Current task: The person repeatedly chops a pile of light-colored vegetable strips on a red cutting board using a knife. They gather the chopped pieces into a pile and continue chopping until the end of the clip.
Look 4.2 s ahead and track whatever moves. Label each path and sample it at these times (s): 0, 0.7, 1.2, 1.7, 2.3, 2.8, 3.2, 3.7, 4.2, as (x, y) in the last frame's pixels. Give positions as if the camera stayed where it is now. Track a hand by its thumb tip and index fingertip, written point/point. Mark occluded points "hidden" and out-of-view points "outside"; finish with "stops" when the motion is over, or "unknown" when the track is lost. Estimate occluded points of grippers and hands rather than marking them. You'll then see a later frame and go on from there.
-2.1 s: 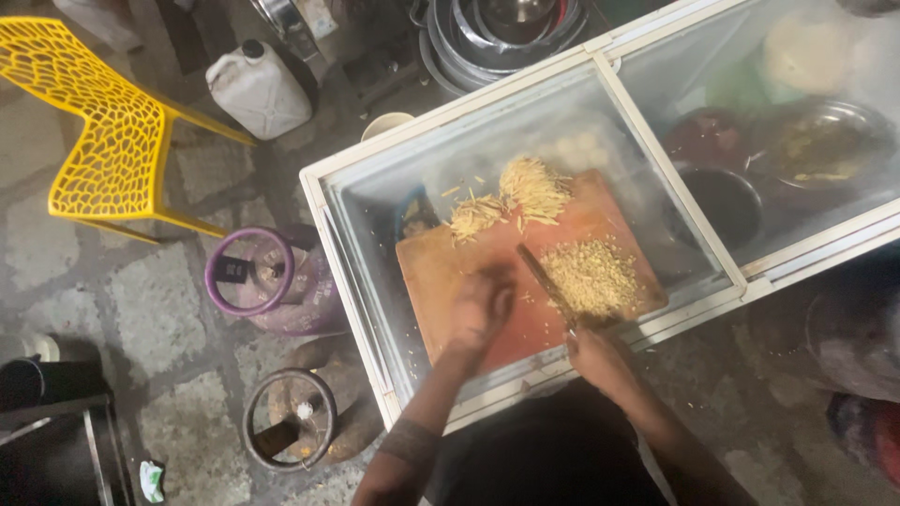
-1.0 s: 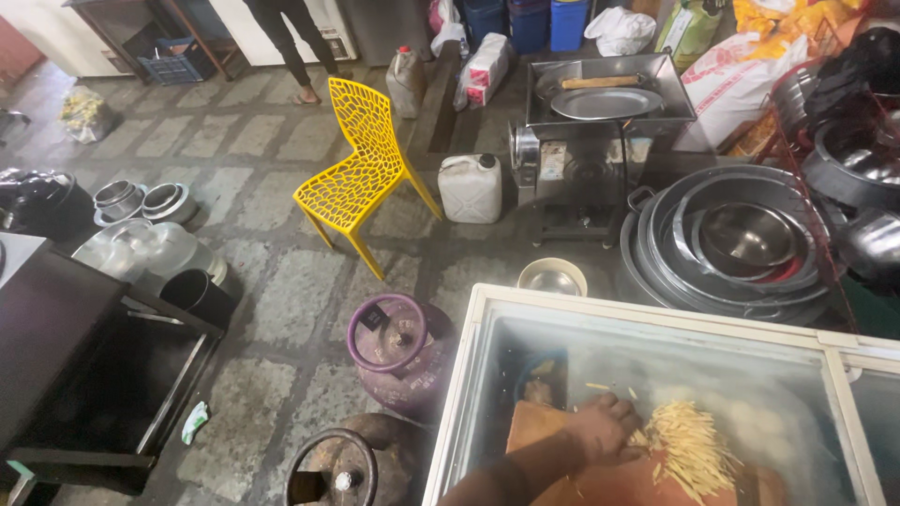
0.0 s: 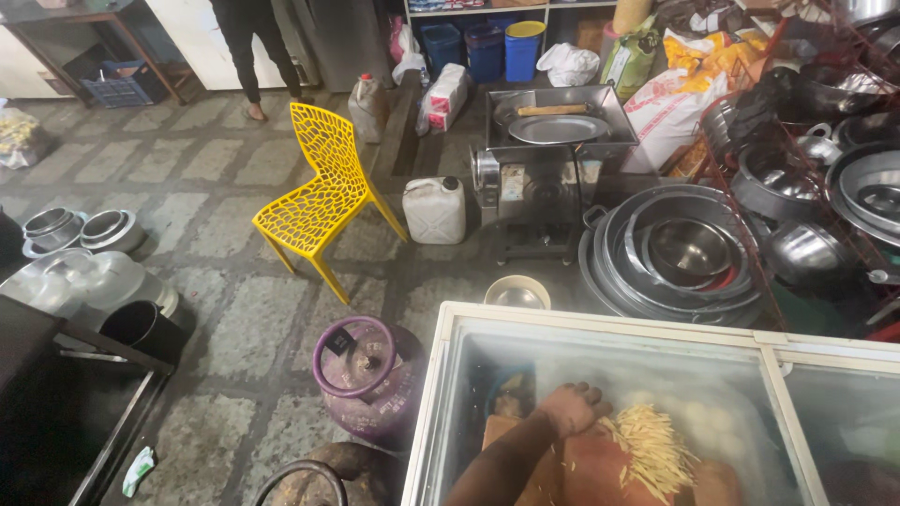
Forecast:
small bunch of pale vegetable strips: (598, 422) (592, 398) hidden hidden outside outside outside outside outside
left hand: (599, 426)/(602, 410) (613, 408)/(597, 394) outside outside outside outside outside outside outside
right hand: (685, 458)/(697, 460) (685, 453)/(697, 457) (683, 454)/(694, 456) outside outside outside outside outside outside

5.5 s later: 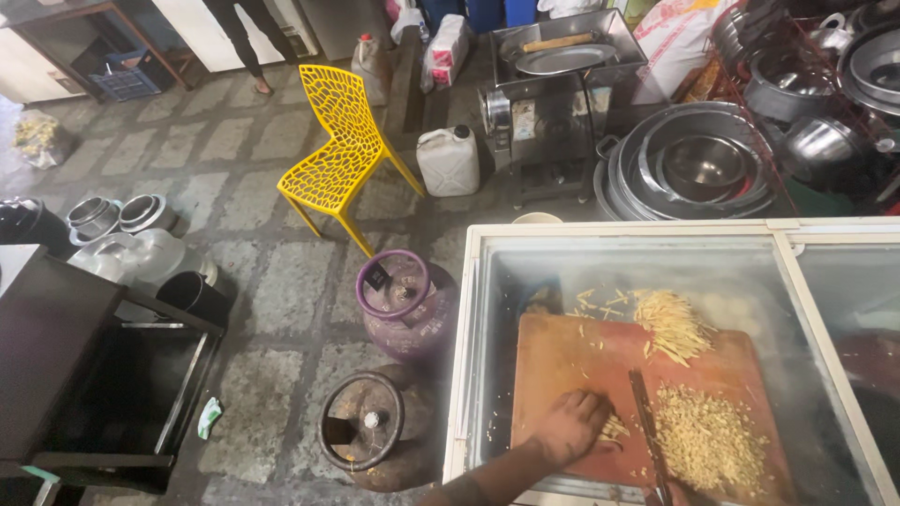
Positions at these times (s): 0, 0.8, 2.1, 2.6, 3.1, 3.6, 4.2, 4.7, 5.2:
kitchen knife: (650, 436) (653, 432) (629, 376) (670, 421) (665, 431) (657, 398) (676, 423) (654, 439) (645, 421)
small bunch of pale vegetable strips: (609, 427) (635, 425) (623, 424) (631, 427) (644, 427) (636, 428) (636, 430) (640, 437) (643, 445)
left hand: (613, 451)/(607, 407) (638, 455)/(647, 399) (629, 452)/(636, 395) (629, 446)/(632, 403) (634, 436)/(643, 406) (630, 424)/(634, 408) (630, 452)/(644, 407) (636, 457)/(649, 420) (633, 461)/(641, 436)
right hand: (629, 460)/(640, 461) (654, 493)/(661, 493) (639, 416)/(643, 410) (667, 474)/(670, 476) (658, 478)/(667, 485) (645, 439)/(664, 448) (658, 467)/(661, 466) (657, 498)/(666, 496) (651, 477)/(658, 479)

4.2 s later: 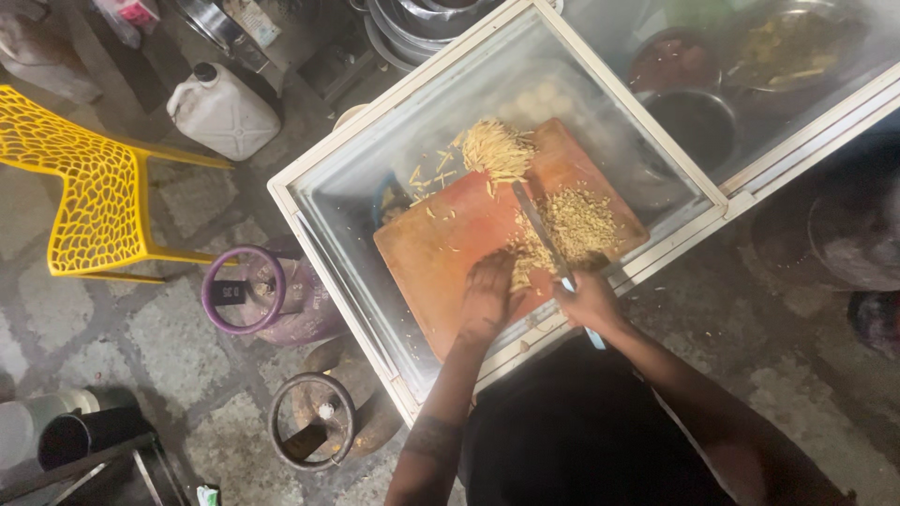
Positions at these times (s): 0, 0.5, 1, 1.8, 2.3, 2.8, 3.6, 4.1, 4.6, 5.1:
kitchen knife: (547, 243) (541, 265) (527, 257) (531, 252) (525, 242) (510, 237) (544, 262) (555, 276) (556, 275) (550, 266)
left hand: (526, 294)/(513, 254) (531, 296)/(522, 262) (529, 302)/(521, 282) (528, 296)/(517, 277) (527, 297)/(513, 275) (529, 297)/(507, 262) (533, 298)/(520, 262) (526, 293)/(524, 277) stops
right hand: (553, 287)/(555, 283) (566, 309)/(572, 300) (553, 298)/(560, 293) (557, 298)/(567, 285) (545, 286)/(555, 278) (534, 273)/(543, 265) (565, 303)/(574, 295) (582, 318)/(582, 295) (583, 322)/(584, 310) (568, 310)/(576, 301)

